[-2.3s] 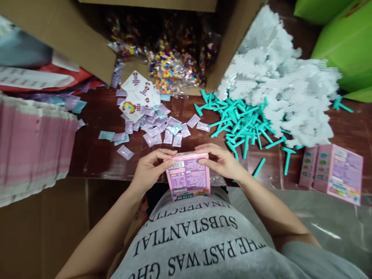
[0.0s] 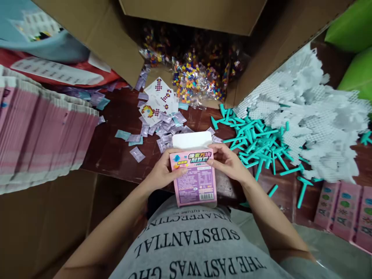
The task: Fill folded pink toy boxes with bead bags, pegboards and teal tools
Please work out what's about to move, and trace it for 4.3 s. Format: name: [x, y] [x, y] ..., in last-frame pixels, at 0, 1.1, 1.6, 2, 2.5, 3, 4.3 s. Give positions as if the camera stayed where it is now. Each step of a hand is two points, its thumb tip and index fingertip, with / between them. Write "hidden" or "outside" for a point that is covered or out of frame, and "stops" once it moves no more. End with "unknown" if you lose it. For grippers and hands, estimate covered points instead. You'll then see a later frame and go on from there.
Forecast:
pink toy box: [194, 174] [200, 180] [190, 175] [190, 173] [190, 170] [180, 170] [192, 187]
bag of colorful beads: hidden hidden [216, 81] [279, 97] [264, 99] [264, 221] [206, 168]
white pegboard: hidden hidden hidden hidden [283, 71] hidden [194, 161]
left hand: [186, 167]/[183, 152] [190, 160]/[190, 159] [184, 159]/[190, 150] unknown
right hand: [209, 161]/[208, 148] [216, 163]/[210, 162] [207, 94]/[207, 79] [270, 109]/[267, 107] [252, 106]/[261, 77] [283, 224]/[279, 214] [223, 178]/[231, 170]

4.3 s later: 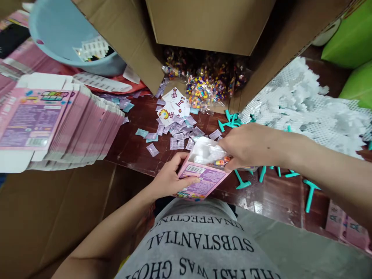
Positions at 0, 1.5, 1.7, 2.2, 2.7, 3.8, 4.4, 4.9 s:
pink toy box: [201, 175] [189, 166] [180, 159] [178, 148] [167, 159] [136, 163] [152, 161] [176, 162]
bag of colorful beads: [214, 157] [185, 133] [164, 146] hidden hidden hidden hidden hidden
white pegboard: [203, 151] [172, 139] [173, 142] [175, 148] hidden [147, 153] [164, 155] hidden
teal T-shaped tool: hidden hidden hidden hidden [164, 127] hidden [146, 164] [165, 162]
bead pattern card: hidden hidden hidden hidden [137, 103] [170, 100] [198, 147] [169, 162]
small blue sachet: hidden hidden hidden hidden hidden hidden [198, 140] [178, 158]
left hand: [197, 179]/[191, 160] [186, 168]/[182, 150] [179, 164]/[174, 149] [173, 159]/[165, 146] [165, 168]/[154, 156] [135, 167]/[128, 164] [152, 169]/[141, 161] [179, 177]/[165, 151]
right hand: [229, 167]/[236, 158] [184, 133]/[171, 116] [176, 148]/[166, 145] [195, 147]/[191, 132] [159, 125]/[151, 120] [171, 93]/[174, 97] [201, 143]/[198, 140] [199, 161]/[184, 162]

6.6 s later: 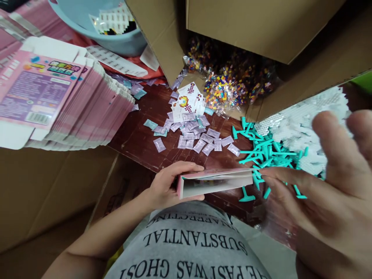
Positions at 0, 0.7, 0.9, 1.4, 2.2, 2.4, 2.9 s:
pink toy box: [215, 184] [214, 174] [213, 174] [207, 170] [209, 171] [208, 183] [208, 191]
bead pattern card: [215, 184] [231, 174] [216, 171] hidden hidden hidden hidden
left hand: [202, 202]/[198, 165] [205, 190]/[195, 158] [206, 192]/[196, 159] [207, 186]/[196, 158] [204, 173]/[184, 142] [201, 172]/[198, 164] [199, 171]/[200, 171]

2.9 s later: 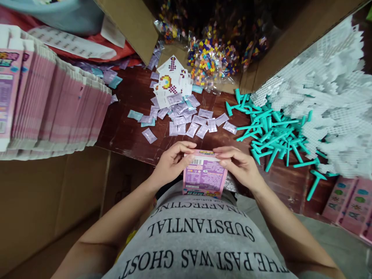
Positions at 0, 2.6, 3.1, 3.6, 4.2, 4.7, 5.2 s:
pink toy box: [205, 175] hidden hidden hidden hidden hidden outside
pink toy box: [7, 93] [209, 147] [207, 162] [208, 169] [205, 169] [192, 149] hidden
left hand: [192, 157]/[193, 156] [206, 149]/[201, 130] [194, 135]/[193, 130] [201, 145]/[198, 141] [193, 153]/[193, 139] [167, 123]/[163, 128] unknown
right hand: [218, 163]/[216, 159] [222, 134]/[224, 122] [228, 143]/[228, 135] [224, 142]/[223, 140] [218, 155]/[217, 142] [198, 127]/[197, 113] [242, 115]/[235, 109]

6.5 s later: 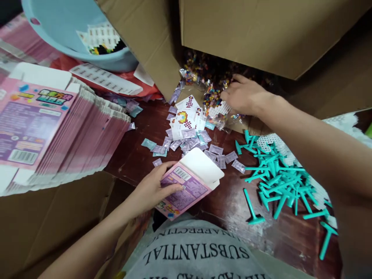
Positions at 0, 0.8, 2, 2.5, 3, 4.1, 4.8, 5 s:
pink toy box: [185, 186] [183, 193] [196, 184] [209, 173] [190, 194] [221, 187] [212, 187] [212, 193]
white pegboard: [220, 110] [223, 104] [223, 167] [270, 203] hidden hidden hidden hidden
bag of colorful beads: [218, 99] [205, 106] [221, 182] hidden [193, 196] hidden hidden hidden
bead pattern card: [184, 119] [188, 117] [210, 163] [204, 174] [199, 183] hidden hidden [222, 172]
teal T-shaped tool: [251, 208] [251, 208] [251, 208] [251, 208] [240, 181] outside [210, 189] [211, 188]
small purple sachet: hidden hidden hidden hidden [240, 167] [291, 228] hidden hidden
left hand: [180, 185]/[179, 165] [185, 116]/[186, 107] [189, 204]/[180, 175] [210, 196]/[186, 172] [195, 218]/[164, 183] [204, 200]/[200, 181] [210, 207]/[200, 185] [208, 206]/[200, 184]
right hand: [213, 104]/[223, 102] [217, 103]/[214, 101] [231, 172]/[222, 160] [269, 200]/[266, 157] [241, 187]/[237, 183] [274, 244]/[264, 230] [224, 202]/[219, 177] [225, 205]/[227, 171]

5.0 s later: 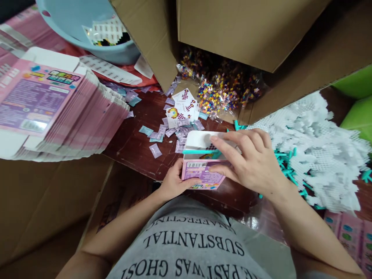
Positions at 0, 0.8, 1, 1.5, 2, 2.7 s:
pink toy box: [202, 167] [210, 166] [211, 166] [215, 177] [215, 174] [214, 197]
bead pattern card: [210, 147] [219, 152] [219, 152] [222, 165] [224, 163] hidden
teal T-shaped tool: [199, 152] [209, 156] [208, 157] [210, 169] [211, 165] hidden
left hand: [199, 181]/[193, 164] [199, 179]/[195, 163] [199, 179]/[196, 163] [199, 189]/[191, 150] [202, 187]/[195, 154] [199, 175]/[199, 167]
right hand: [210, 166]/[212, 138] [220, 170]/[224, 152] [225, 174]/[235, 153] [226, 182]/[232, 159] [230, 178]/[240, 156] [230, 189]/[234, 177]

